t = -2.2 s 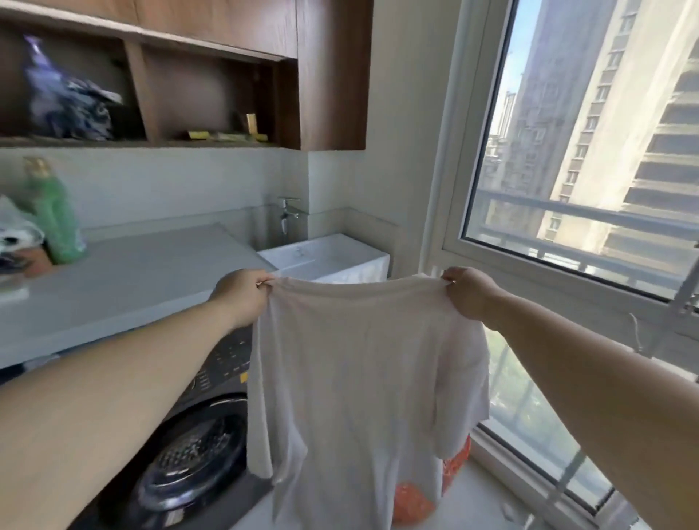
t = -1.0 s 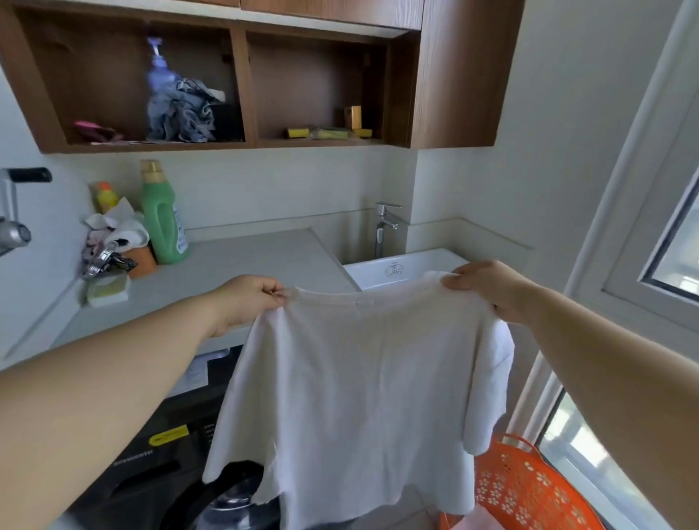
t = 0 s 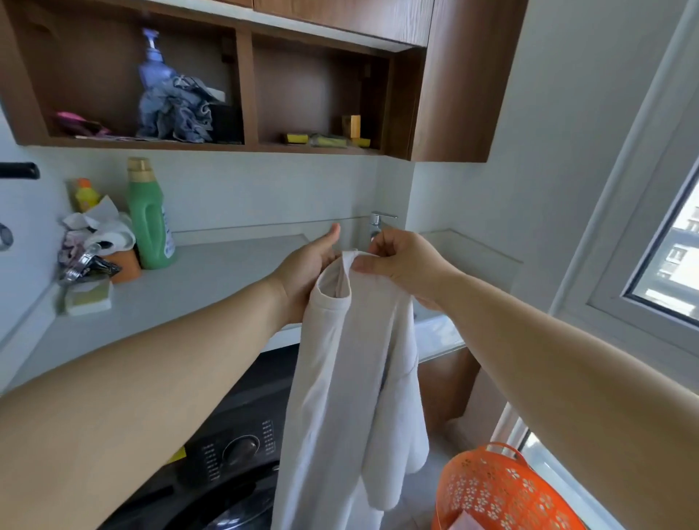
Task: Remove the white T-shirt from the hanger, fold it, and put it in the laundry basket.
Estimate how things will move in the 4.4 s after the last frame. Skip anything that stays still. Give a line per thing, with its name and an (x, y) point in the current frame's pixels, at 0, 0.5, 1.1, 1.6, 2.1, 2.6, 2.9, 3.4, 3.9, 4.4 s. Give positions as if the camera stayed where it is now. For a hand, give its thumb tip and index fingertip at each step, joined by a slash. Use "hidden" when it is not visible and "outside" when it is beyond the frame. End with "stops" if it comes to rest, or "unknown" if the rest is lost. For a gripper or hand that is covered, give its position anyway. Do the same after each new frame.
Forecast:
white T-shirt: (347, 399) (341, 381) (339, 397) (329, 376) (346, 376) (341, 366) (315, 340) (260, 299) (263, 304) (254, 305)
left hand: (350, 231)/(375, 270) (336, 273)/(341, 270) (357, 280)/(363, 274) (311, 248)/(317, 240) (271, 286)/(262, 289) (277, 283)/(255, 262) (223, 241)/(221, 229) (171, 209)/(164, 220) (190, 253)/(182, 253) (195, 257)/(194, 254)
right hand: (350, 264)/(374, 261) (362, 363)/(359, 360) (385, 322)/(364, 310) (370, 368)/(374, 361) (407, 308)/(416, 308) (417, 278)/(426, 267) (389, 247)/(400, 258) (322, 215)/(337, 231) (301, 241)/(311, 247) (298, 251)/(305, 251)

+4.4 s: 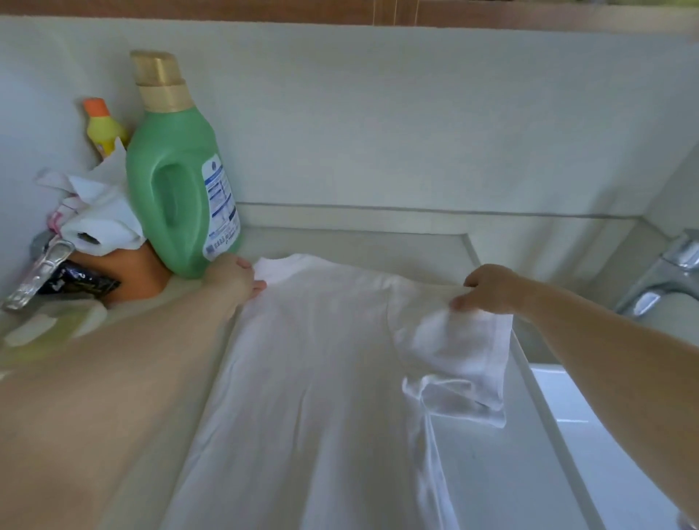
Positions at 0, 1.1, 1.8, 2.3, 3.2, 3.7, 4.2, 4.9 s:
white T-shirt: (328, 410) (360, 423) (334, 406) (357, 409) (346, 420) (341, 407) (348, 390) (346, 412)
left hand: (251, 272)/(252, 263) (418, 310)/(388, 268) (431, 383)/(395, 318) (423, 388)/(397, 327) (309, 316)/(292, 307) (309, 309)/(284, 292) (317, 295)/(288, 270) (259, 441)/(213, 401)
right hand: (450, 302)/(467, 301) (424, 376)/(468, 307) (482, 332)/(501, 335) (504, 283)/(498, 297) (379, 314)/(372, 288) (388, 292)/(374, 274) (361, 304)/(380, 276) (438, 460)/(457, 440)

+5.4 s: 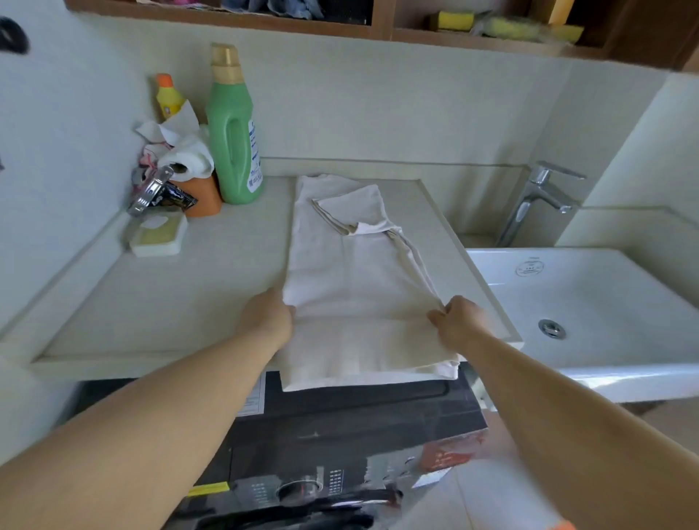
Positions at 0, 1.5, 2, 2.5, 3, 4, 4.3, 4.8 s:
white T-shirt: (360, 290) (357, 323) (357, 323) (351, 319) (349, 298) (358, 314) (359, 306) (358, 294)
left hand: (289, 300)/(274, 296) (320, 309)/(310, 295) (310, 233)/(292, 235) (302, 216)/(299, 214) (302, 202)/(295, 198) (346, 242)/(327, 212) (346, 229)/(329, 201) (339, 226)/(317, 200)
right hand: (434, 306)/(447, 315) (406, 314)/(395, 297) (400, 231)/(398, 231) (372, 215)/(372, 206) (381, 208)/(373, 197) (344, 233)/(364, 206) (346, 221)/(369, 196) (368, 212)/(399, 198)

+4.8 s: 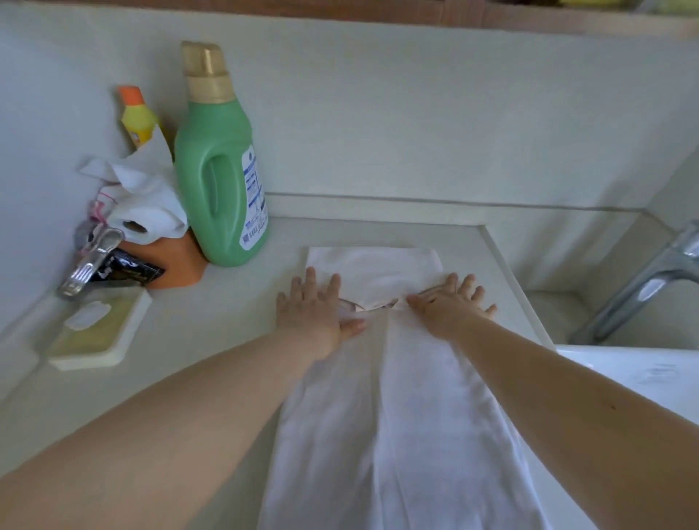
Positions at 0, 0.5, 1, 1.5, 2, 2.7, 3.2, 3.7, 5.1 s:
white T-shirt: (388, 377) (391, 390) (389, 403) (386, 385) (389, 352) (383, 354) (384, 354) (382, 344) (362, 349)
left hand: (365, 319)/(335, 270) (313, 471)/(269, 420) outside outside (293, 358)/(282, 364) (371, 421)/(343, 360) (339, 474)/(348, 426) (313, 416)/(309, 431) (269, 337)/(246, 309)
right hand: (410, 293)/(457, 269) (479, 506)/(523, 456) outside outside (498, 354)/(499, 375) (410, 413)/(435, 354) (452, 483)/(449, 404) (509, 445)/(498, 440) (455, 303)/(470, 299)

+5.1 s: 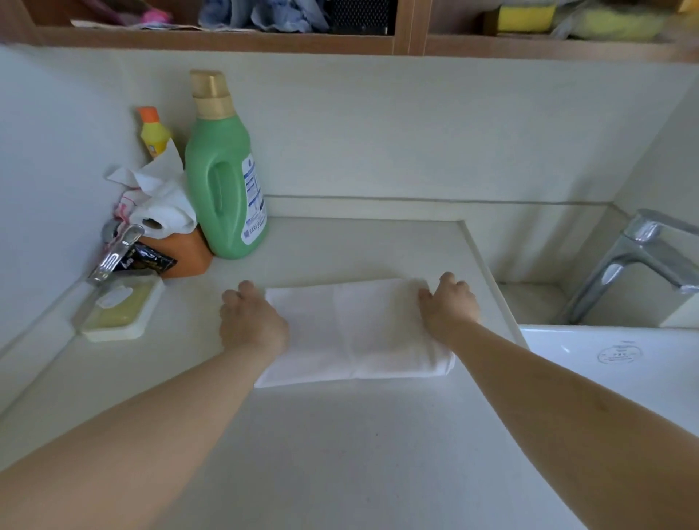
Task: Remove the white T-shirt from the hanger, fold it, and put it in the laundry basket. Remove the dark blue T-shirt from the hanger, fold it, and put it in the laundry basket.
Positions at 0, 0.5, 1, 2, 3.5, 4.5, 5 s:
white T-shirt: (352, 331) (350, 332) (382, 357) outside hidden hidden hidden
left hand: (265, 314)/(246, 290) (312, 325)/(273, 299) (326, 343)/(306, 327) outside unknown
right hand: (426, 284)/(442, 282) (392, 307)/(424, 295) (426, 375)/(429, 371) outside unknown

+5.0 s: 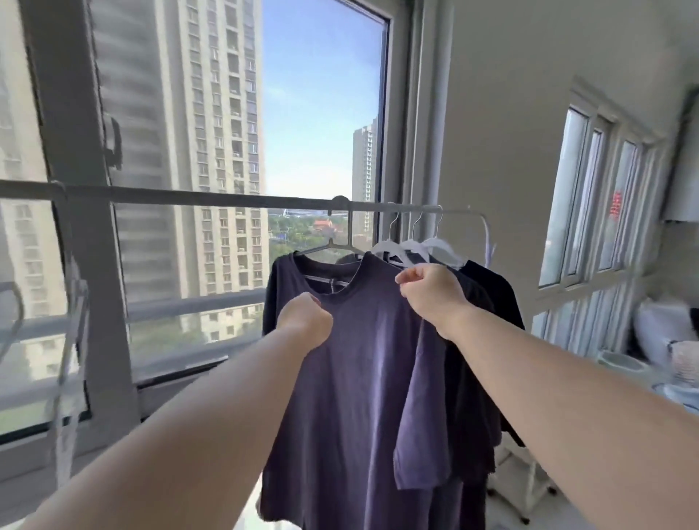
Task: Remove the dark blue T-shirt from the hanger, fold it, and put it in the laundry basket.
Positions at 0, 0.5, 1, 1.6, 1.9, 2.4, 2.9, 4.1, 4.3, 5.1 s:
dark blue T-shirt: (349, 399) (343, 368) (323, 380) outside outside outside outside (174, 498) outside outside
gray plastic hanger: (333, 252) (334, 247) (336, 249) (392, 428) (376, 468) (357, 503) (390, 430) (215, 245) (200, 282) (162, 352)
left hand: (317, 314)/(319, 304) (295, 280)/(279, 267) (287, 256)/(235, 244) (287, 451)/(267, 439) (225, 513)/(208, 514) outside (250, 509)/(266, 491) (160, 345)/(181, 350) (146, 364)/(164, 361) outside
right hand: (409, 290)/(394, 284) (363, 253)/(373, 261) (372, 259)/(392, 264) (381, 408)/(394, 412) (373, 449)/(389, 454) (388, 495)/(386, 498) (380, 387)/(378, 408) (261, 274)/(257, 275) (250, 303)/(244, 307) outside

